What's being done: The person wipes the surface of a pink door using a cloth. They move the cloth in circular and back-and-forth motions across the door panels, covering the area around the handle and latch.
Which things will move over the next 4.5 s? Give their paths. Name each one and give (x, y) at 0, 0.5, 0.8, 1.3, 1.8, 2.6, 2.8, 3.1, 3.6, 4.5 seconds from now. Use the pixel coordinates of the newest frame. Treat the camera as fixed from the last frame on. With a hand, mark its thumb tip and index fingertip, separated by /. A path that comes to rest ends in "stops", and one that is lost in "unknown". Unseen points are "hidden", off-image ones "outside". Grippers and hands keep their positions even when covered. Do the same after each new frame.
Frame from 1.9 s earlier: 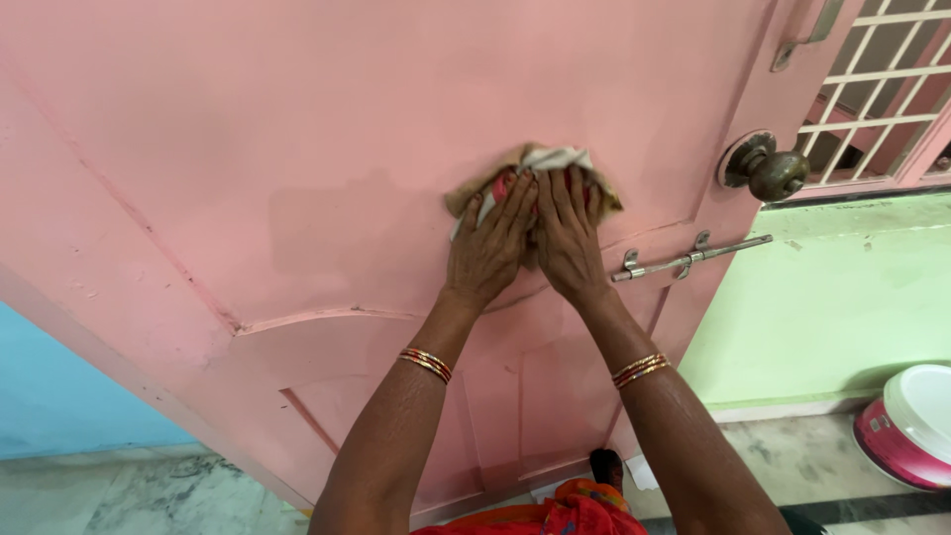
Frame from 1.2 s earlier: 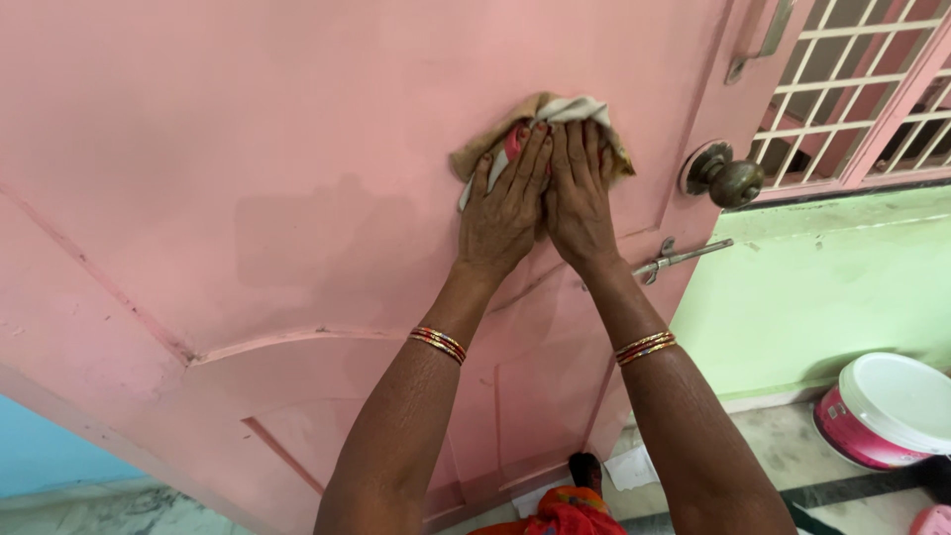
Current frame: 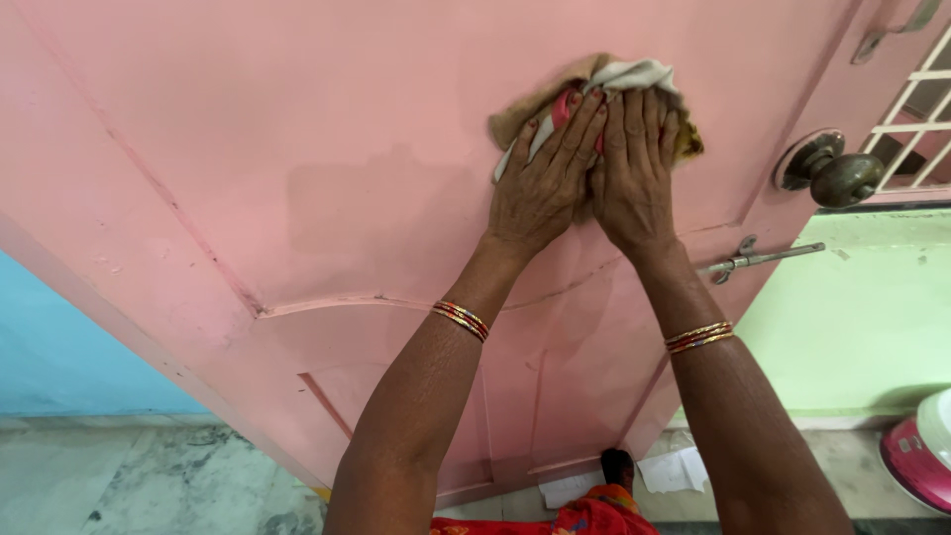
crumpled beige, white and red cloth: (597, 119) (549, 233) (504, 207) (561, 94) (530, 244) (481, 130) (486, 119) (517, 133) (481, 240) (407, 111)
left hand: (576, 160)/(596, 107) (528, 263)/(546, 227) (496, 239)/(496, 200) (553, 127)/(560, 73) (505, 273)/(529, 239) (468, 166)/(464, 112) (486, 157)/(484, 101) (507, 170)/(512, 122) (470, 276)/(469, 232) (405, 161)/(380, 102)
right hand: (603, 154)/(621, 94) (553, 256)/(562, 216) (515, 234)/(514, 188) (569, 122)/(583, 56) (533, 265)/(547, 227) (491, 164)/(487, 114) (521, 135)/(524, 76) (515, 159)/(522, 101) (474, 270)/(487, 224) (407, 143)/(398, 80)

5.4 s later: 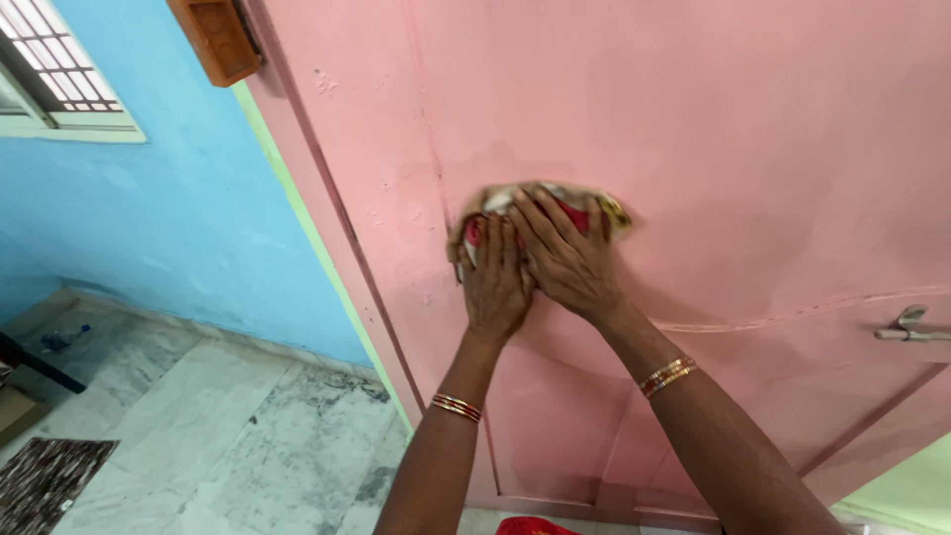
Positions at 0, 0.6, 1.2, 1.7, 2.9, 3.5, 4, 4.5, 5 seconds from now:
crumpled beige, white and red cloth: (535, 223) (552, 105) (524, 232) (472, 133) (537, 233) (511, 108) (560, 139) (460, 39) (589, 50)
left hand: (524, 260)/(505, 218) (544, 148)/(527, 93) (528, 271)/(493, 235) (485, 186)/(438, 150) (529, 259)/(512, 223) (512, 159)/(477, 106) (536, 183)/(533, 125) (478, 109)/(436, 51) (568, 103)/(560, 33)
right hand: (525, 250)/(516, 207) (551, 138)/(546, 78) (517, 257)/(494, 224) (452, 168)/(432, 138) (536, 248)/(517, 210) (511, 138)/(483, 79) (556, 164)/(547, 112) (449, 77)/(418, 15) (585, 92)/(582, 13)

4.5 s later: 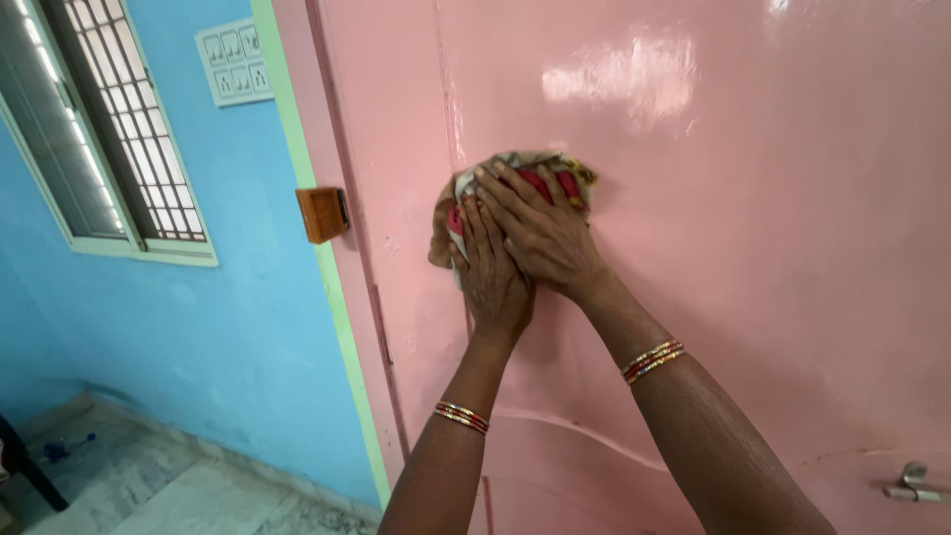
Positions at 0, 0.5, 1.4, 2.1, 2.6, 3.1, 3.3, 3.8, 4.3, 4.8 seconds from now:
crumpled beige, white and red cloth: (508, 202) (601, 214) (634, 164) (667, 277) (714, 169) (802, 232) (754, 294) (792, 155) (894, 156) (845, 269)
left hand: (516, 248)/(490, 208) (585, 249)/(579, 202) (630, 202)/(616, 148) (650, 315)/(654, 264) (693, 214)/(698, 153) (779, 268)/(796, 213) (731, 330)/(745, 276) (773, 195)/(774, 131) (885, 200)/(891, 138) (820, 311)/(845, 255)
right hand: (499, 226)/(482, 187) (598, 242)/(595, 192) (631, 190)/(629, 133) (654, 301)/(672, 250) (706, 195)/(715, 138) (794, 255)/(817, 204) (753, 314)/(766, 265) (795, 180)/(797, 125) (902, 178)/(899, 128) (850, 283)/(857, 235)

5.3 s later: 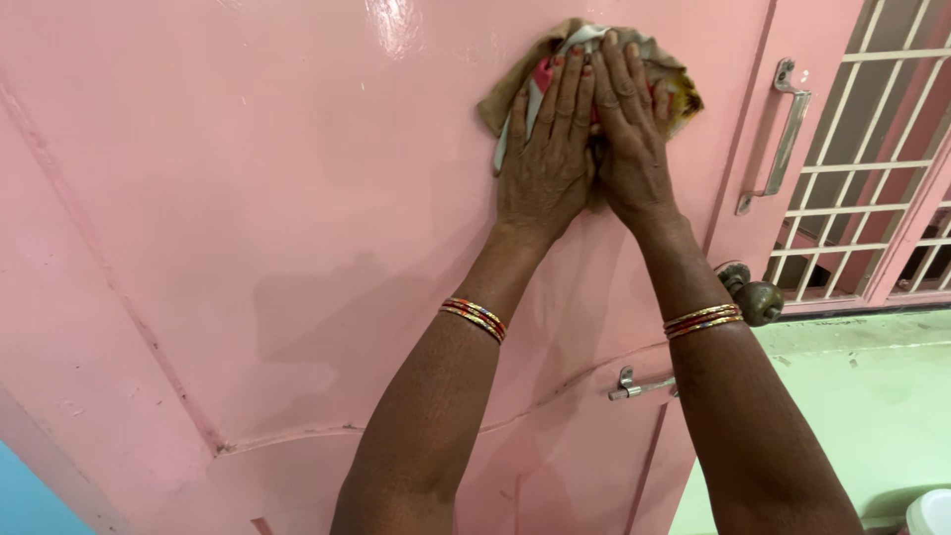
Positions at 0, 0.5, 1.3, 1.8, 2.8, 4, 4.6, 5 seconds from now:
crumpled beige, white and red cloth: (588, 89) (680, 141) (665, 47) (740, 50) (618, 187) (694, 150) (618, 261) (590, 172)
left hand: (591, 135)/(582, 69) (673, 185)/(693, 128) (663, 86)/(671, 14) (744, 88)/(765, 15) (607, 224)/(630, 170) (694, 186)/(716, 133) (609, 295)/(629, 252) (592, 205)/(601, 157)
right hand: (599, 116)/(593, 54) (686, 171)/(700, 116) (680, 87)/(693, 1) (753, 83)/(772, 16) (620, 212)/(643, 163) (701, 180)/(730, 130) (615, 282)/(642, 244) (596, 195)/(613, 149)

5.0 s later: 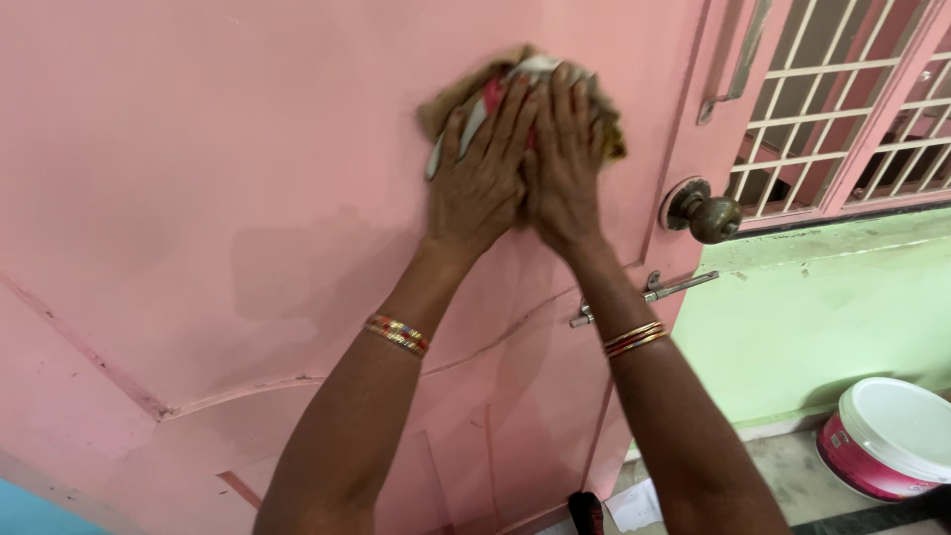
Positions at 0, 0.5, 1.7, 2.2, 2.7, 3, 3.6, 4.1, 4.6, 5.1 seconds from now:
crumpled beige, white and red cloth: (520, 111) (602, 163) (503, 134) (521, 235) (469, 311) (402, 330) (234, 299) (270, 311) (142, 374) (294, 407)
left hand: (525, 151)/(531, 93) (596, 209)/(604, 181) (511, 176)/(503, 120) (526, 274)/(528, 224) (460, 340)/(466, 305) (400, 363)/(389, 327) (251, 333)/(203, 298) (287, 338)/(241, 310) (171, 433)/(82, 414) (257, 368)/(192, 353)
right hand: (529, 139)/(544, 83) (607, 192)/(624, 149) (515, 168)/(518, 106) (523, 264)/(537, 216) (471, 331)/(476, 296) (406, 354)/(400, 316) (247, 327)/(205, 290) (278, 339)/(244, 303) (189, 389)/(84, 363) (237, 336)/(153, 314)

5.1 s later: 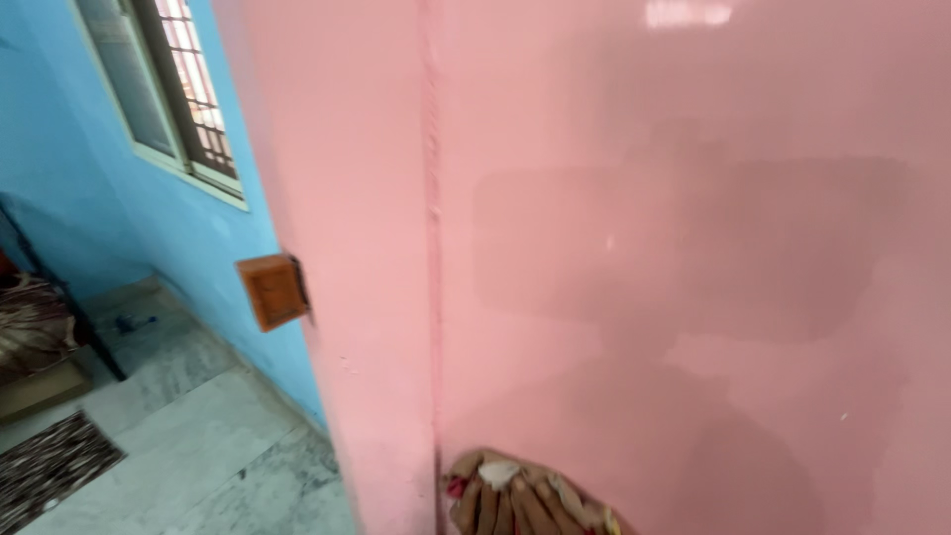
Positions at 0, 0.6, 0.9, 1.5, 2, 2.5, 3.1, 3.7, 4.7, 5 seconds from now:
crumpled beige, white and red cloth: (523, 498) (564, 274) (486, 316) (464, 233) (475, 300) (449, 238) (500, 172) (467, 196) (553, 187) (534, 254)
left hand: (514, 434)/(492, 396) (551, 309)/(537, 274) (482, 346)/(465, 312) (463, 269)/(432, 230) (481, 335)/(450, 296) (465, 281)/(414, 242) (495, 222)/(472, 172) (472, 244)/(432, 199) (540, 236)/(525, 184) (524, 296)/(511, 254)
right hand: (528, 430)/(501, 388) (569, 305)/(556, 260) (494, 352)/(473, 308) (459, 264)/(439, 220) (469, 327)/(454, 285) (431, 264)/(409, 221) (485, 203)/(475, 152) (456, 225)/(427, 177) (538, 218)/(539, 162) (524, 275)/(519, 236)

